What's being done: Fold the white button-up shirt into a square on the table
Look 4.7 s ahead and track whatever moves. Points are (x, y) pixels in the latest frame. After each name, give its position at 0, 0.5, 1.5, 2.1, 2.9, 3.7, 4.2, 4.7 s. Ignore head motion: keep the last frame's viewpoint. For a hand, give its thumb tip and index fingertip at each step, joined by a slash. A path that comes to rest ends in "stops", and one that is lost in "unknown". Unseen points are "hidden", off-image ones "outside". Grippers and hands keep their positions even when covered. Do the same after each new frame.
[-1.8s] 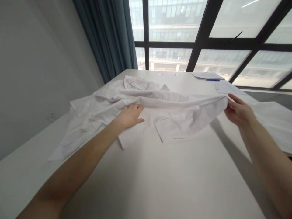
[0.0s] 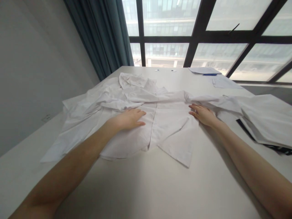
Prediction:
left hand: (144, 123)/(145, 115) (150, 142)/(153, 127) (138, 164)/(150, 156) (140, 161)/(148, 142) (124, 89)/(125, 89) (140, 84)/(142, 77) (128, 85)/(128, 85) (119, 86)/(118, 87)
right hand: (190, 111)/(189, 107) (184, 146)/(183, 141) (197, 148)/(188, 143) (196, 146)/(187, 137) (200, 91)/(195, 92) (183, 90)/(182, 87) (174, 97)/(173, 94) (173, 102)/(170, 99)

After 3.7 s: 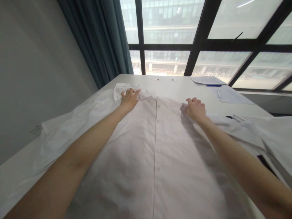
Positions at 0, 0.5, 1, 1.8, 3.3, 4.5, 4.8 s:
white button-up shirt: (156, 134) (156, 133) (156, 134) (154, 134) (156, 137) (155, 150) (155, 151)
left hand: (137, 99)/(139, 92) (124, 100)/(123, 100) (113, 102)/(112, 102) (149, 103)/(147, 102) (162, 127)/(162, 119) (141, 204)/(151, 184) outside/(154, 210)
right hand: (186, 108)/(185, 103) (175, 115)/(174, 110) (175, 122)/(171, 116) (167, 104)/(168, 100) (194, 127)/(190, 120) (195, 204)/(184, 180) outside/(183, 214)

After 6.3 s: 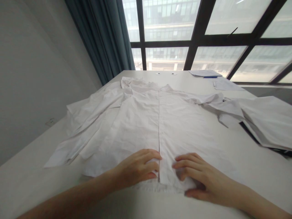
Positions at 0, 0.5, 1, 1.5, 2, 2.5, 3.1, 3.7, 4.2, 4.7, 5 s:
left hand: (156, 175)/(157, 172) (158, 177)/(160, 177) (158, 185)/(154, 181) (159, 180)/(153, 184) (158, 174)/(167, 170) (160, 174)/(163, 173) (161, 179)/(163, 174) (160, 179)/(166, 157) (160, 180)/(167, 158) (160, 180)/(167, 158) (156, 174)/(165, 156)
right hand: (186, 195)/(181, 184) (187, 185)/(184, 187) (204, 141)/(199, 142) (207, 135)/(204, 131) (207, 135)/(203, 130) (206, 135)/(203, 129) (205, 136)/(202, 129) (186, 147)/(178, 136) (168, 119)/(164, 112) (176, 108)/(175, 104) (173, 116)/(171, 111)

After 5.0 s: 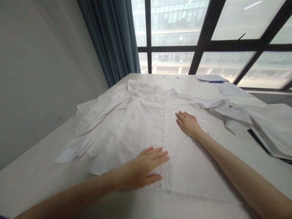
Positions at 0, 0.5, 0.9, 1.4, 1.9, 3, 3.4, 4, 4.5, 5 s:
left hand: (160, 177)/(169, 159) (161, 115)/(161, 108) (155, 109)/(154, 104) (138, 107)/(140, 102) (158, 134)/(159, 123) (122, 124)/(122, 118) (124, 124)/(122, 119) (122, 124)/(122, 118) (120, 123)/(123, 116) (138, 139)/(144, 134)
right hand: (177, 120)/(175, 114) (177, 120)/(176, 114) (182, 118)/(180, 113) (189, 116)/(189, 111) (180, 129)/(176, 122) (216, 140)/(214, 134) (215, 139)/(216, 134) (217, 138)/(218, 133) (216, 139)/(215, 136) (208, 148)/(201, 141)

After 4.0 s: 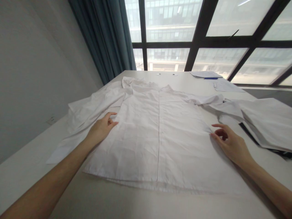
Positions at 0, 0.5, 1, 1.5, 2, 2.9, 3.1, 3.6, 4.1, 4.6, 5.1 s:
white button-up shirt: (159, 121) (159, 121) (159, 121) (159, 120) (159, 121) (159, 121) (159, 121) (159, 120) (161, 118) (162, 115) (163, 118)
left hand: (118, 122)/(117, 116) (116, 121)/(119, 114) (134, 136)/(140, 131) (156, 182)/(158, 173) (157, 174)/(159, 173) (156, 181)/(166, 165) (163, 158)/(169, 149) (168, 142)/(168, 125) (170, 145)/(168, 125) (170, 145)/(168, 125) unknown
right hand: (211, 132)/(212, 127) (210, 134)/(209, 130) (202, 142)/(196, 136) (184, 182)/(179, 172) (181, 179)/(181, 182) (190, 158)/(180, 154) (187, 139)/(176, 133) (172, 112)/(168, 108) (176, 97)/(176, 95) (170, 94)/(171, 92) (177, 93)/(176, 93)

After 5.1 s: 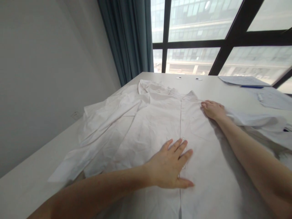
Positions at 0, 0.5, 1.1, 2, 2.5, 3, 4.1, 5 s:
right hand: (203, 105)/(201, 104) (205, 105)/(204, 103) (194, 101)/(198, 92) (204, 97)/(197, 96) (197, 101)/(193, 98) (189, 104)/(189, 101) (196, 101)/(192, 97) (197, 102)/(193, 100)

